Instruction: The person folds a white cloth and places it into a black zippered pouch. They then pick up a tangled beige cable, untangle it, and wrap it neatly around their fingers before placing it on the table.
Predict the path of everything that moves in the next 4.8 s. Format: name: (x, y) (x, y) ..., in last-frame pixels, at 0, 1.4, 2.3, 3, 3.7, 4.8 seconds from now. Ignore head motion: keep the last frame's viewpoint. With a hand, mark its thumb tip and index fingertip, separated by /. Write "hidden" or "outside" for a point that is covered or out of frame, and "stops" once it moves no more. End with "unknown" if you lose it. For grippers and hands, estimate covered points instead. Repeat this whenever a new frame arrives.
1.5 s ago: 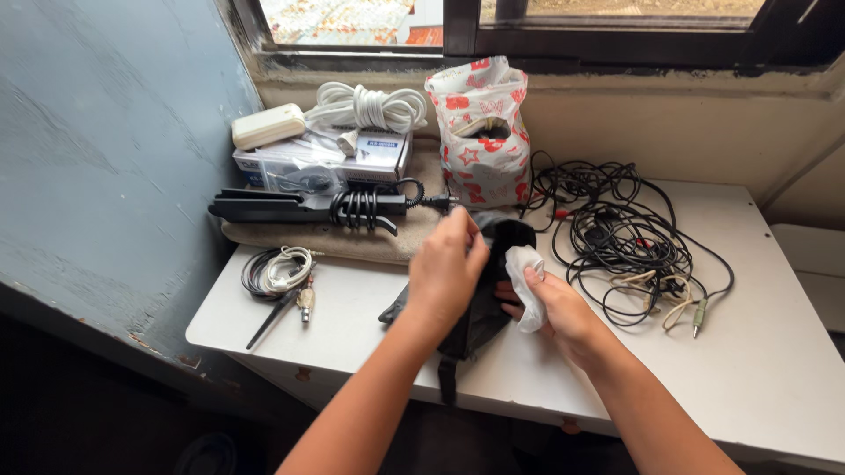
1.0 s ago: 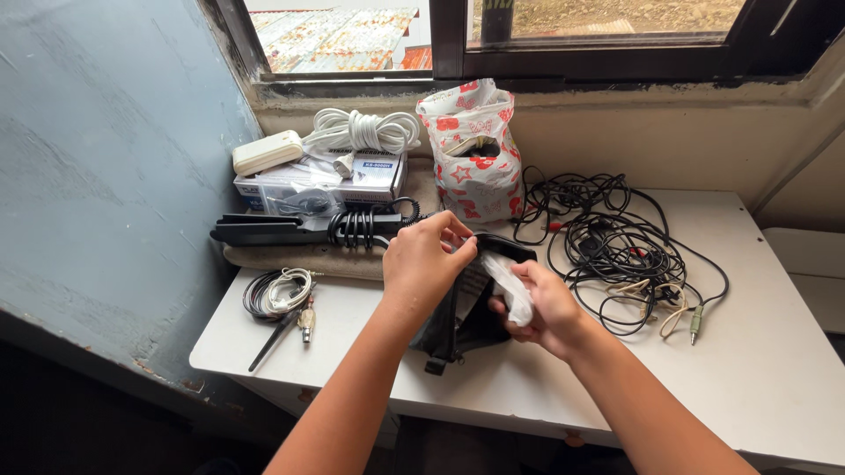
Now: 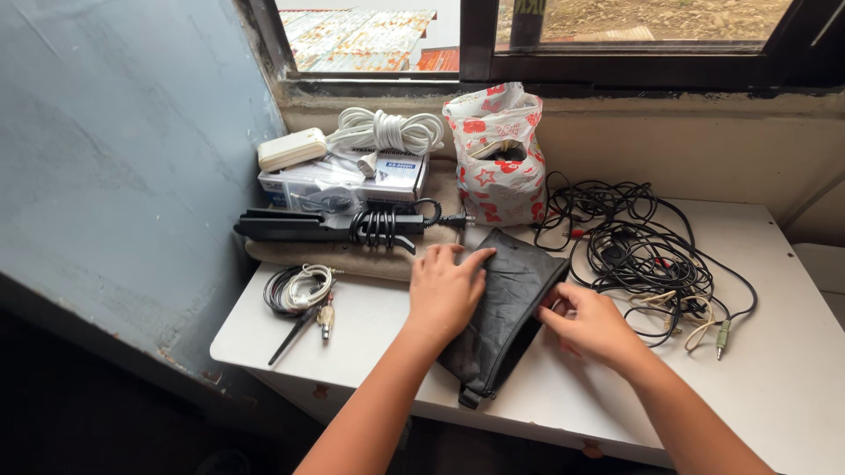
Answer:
black zippered pouch: (499, 311) (324, 256) (311, 255) stops
beige USB cable: (680, 317) (680, 317) (660, 272) (727, 265) (673, 257) (512, 217)
tangle of black cables: (636, 251) (636, 251) (620, 226) (622, 221) (616, 213) (617, 232)
left hand: (483, 273)/(488, 246) (348, 282)/(297, 258) (579, 287)/(596, 268) (488, 212)/(487, 195) (656, 285)/(652, 236) (509, 209)/(521, 214)
right hand: (545, 316)/(547, 315) (354, 277)/(323, 245) (655, 282)/(654, 269) (778, 240)/(788, 241) (707, 226)/(696, 217) (675, 298)/(684, 255)

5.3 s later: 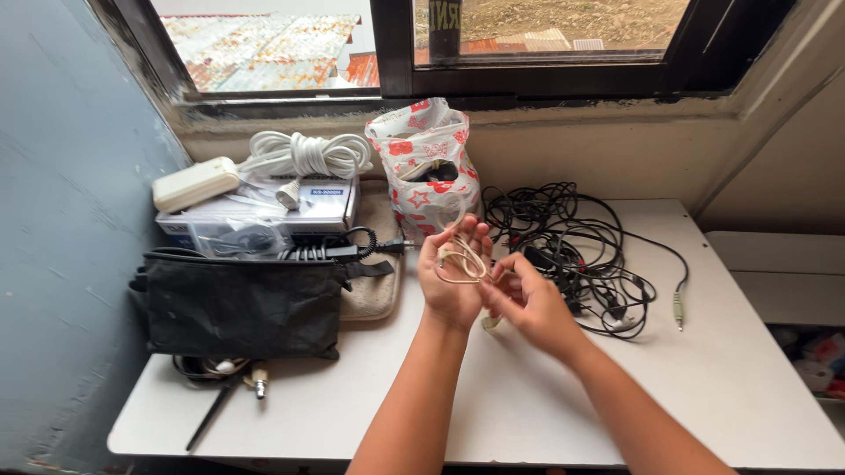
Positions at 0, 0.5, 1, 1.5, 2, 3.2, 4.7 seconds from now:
beige USB cable: (462, 261) (508, 243) (541, 239) (513, 218) (500, 222) (577, 221) (507, 224)
left hand: (447, 232)/(462, 222) (464, 239)/(471, 220) (538, 247)/(526, 252) (473, 216)/(463, 229) (458, 211)/(471, 218) (536, 175)/(543, 167) (492, 210)/(489, 217)
right hand: (488, 293)/(496, 280) (533, 249)/(535, 242) (567, 242)/(546, 222) (582, 221)/(575, 243) (540, 263)/(556, 292) (600, 210)/(563, 210) (523, 234)/(530, 236)

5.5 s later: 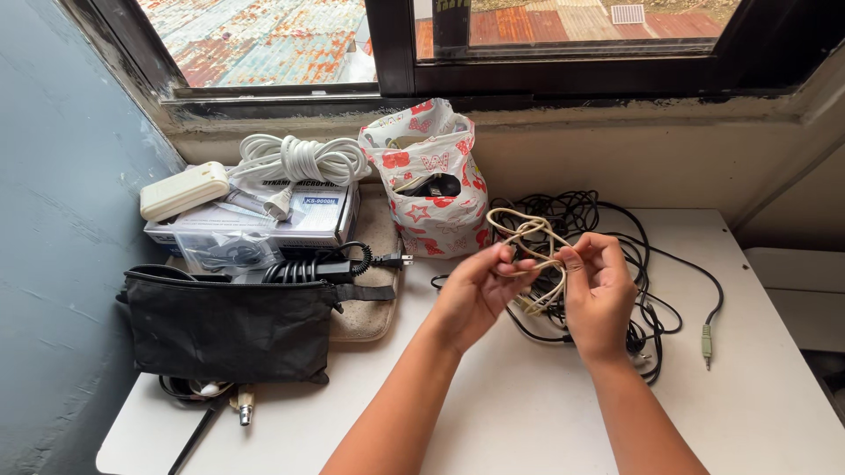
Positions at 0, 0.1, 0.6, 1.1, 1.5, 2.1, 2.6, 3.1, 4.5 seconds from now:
beige USB cable: (531, 251) (529, 255) (538, 249) (539, 270) (590, 255) (599, 267) (548, 274) (539, 268) (496, 267)
left hand: (498, 246)/(503, 260) (479, 243)/(485, 251) (473, 241)/(493, 248) (479, 248)/(479, 244) (442, 246)/(437, 245) (522, 276)/(533, 244) (526, 260)/(533, 258) (485, 241)/(483, 223) (434, 227)/(441, 227)
right hand: (563, 247)/(573, 249) (563, 247)/(575, 250) (591, 238)/(600, 241) (586, 256)/(577, 249) (716, 249)/(701, 251) (663, 237)/(655, 202) (576, 248)/(585, 199) (620, 251)/(597, 207) (518, 307)/(508, 280)

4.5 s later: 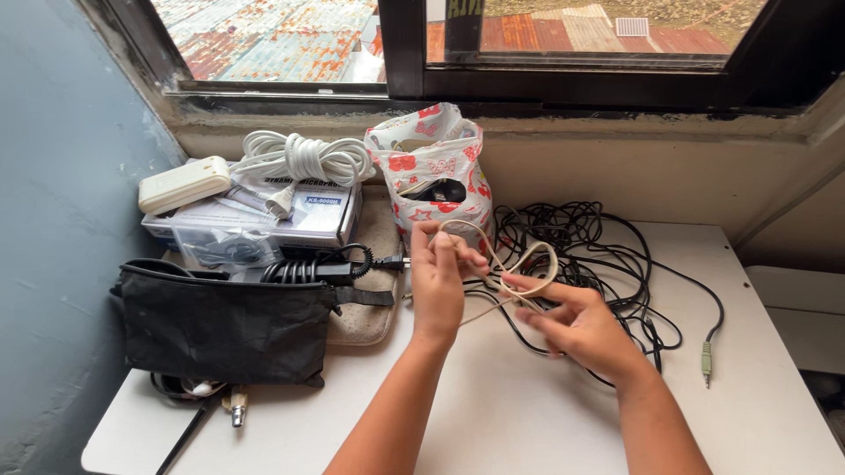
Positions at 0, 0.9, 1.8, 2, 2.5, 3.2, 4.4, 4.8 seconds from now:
beige USB cable: (502, 274) (500, 304) (438, 289) (464, 312) (528, 337) (511, 347) (531, 343) (534, 352)
left hand: (441, 232)/(448, 233) (402, 259)/(413, 256) (362, 255)/(371, 229) (405, 270)/(415, 248) (547, 410)/(556, 410) (492, 328)/(505, 324) (516, 368)/(485, 363) (528, 421)/(496, 386)
right hand: (523, 316)/(512, 288) (637, 271)/(612, 298) (501, 354)/(483, 352) (524, 345)/(497, 365) (597, 285)/(566, 260) (535, 353)/(497, 301) (594, 297)/(583, 258) (584, 291)/(580, 250)

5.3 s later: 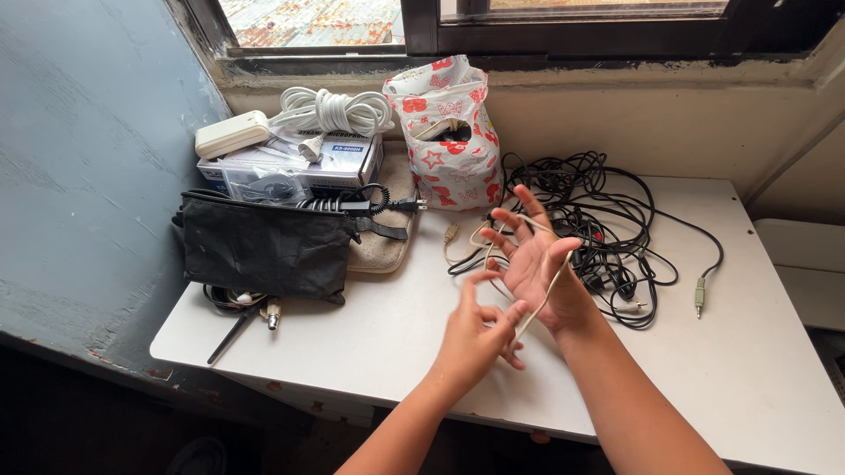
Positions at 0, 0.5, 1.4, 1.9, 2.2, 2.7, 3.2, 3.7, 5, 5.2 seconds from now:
beige USB cable: (528, 257) (523, 264) (589, 247) (519, 266) (533, 277) (532, 336) (485, 279) (495, 265) (511, 221) (544, 234)
left hand: (515, 305)/(493, 282) (461, 276)/(472, 283) (315, 246)/(336, 233) (476, 270)/(502, 241) (538, 317)/(562, 300) (537, 362)/(546, 351) (404, 266)/(421, 269) (403, 222)/(397, 218) (414, 225)/(408, 227) (405, 227)/(399, 226)
right hand: (583, 248)/(518, 191) (616, 246)/(496, 217) outside/(841, 237) (558, 306)/(518, 310) (548, 273)/(499, 272) (530, 258)/(489, 233) (605, 303)/(613, 289) (646, 338)/(663, 348) (682, 191)/(661, 186) (779, 228)/(751, 204)

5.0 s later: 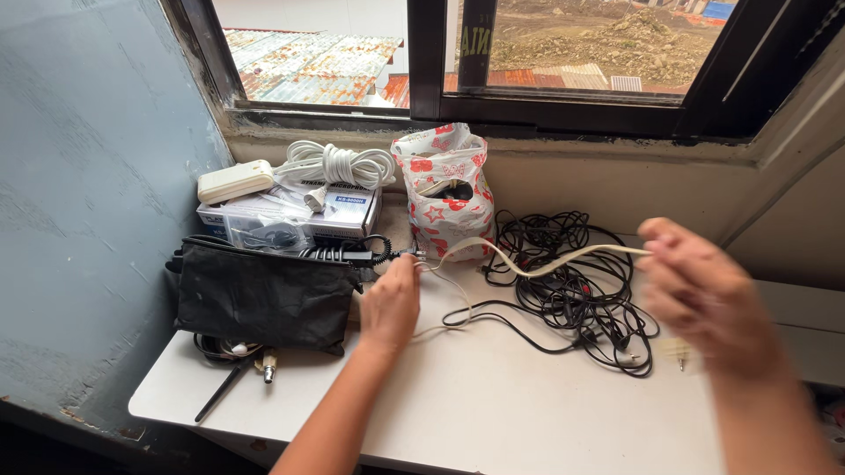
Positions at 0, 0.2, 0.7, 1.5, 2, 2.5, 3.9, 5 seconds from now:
beige USB cable: (515, 267) (541, 279) (541, 286) (517, 244) (534, 257) (532, 261) (506, 265) (520, 271)
left hand: (419, 267)/(412, 269) (408, 268)/(402, 267) (451, 266)/(452, 229) (511, 243)/(511, 240) (533, 271)/(526, 272) (547, 279)/(537, 277) (555, 297)/(564, 290) (567, 293)/(553, 296)
right hand: (669, 246)/(650, 240) (746, 280)/(719, 258) (640, 279)/(609, 289) (554, 270)/(524, 260) (573, 235)/(564, 191) (578, 230)/(584, 190) (664, 230)/(585, 200) (658, 222)/(616, 247)

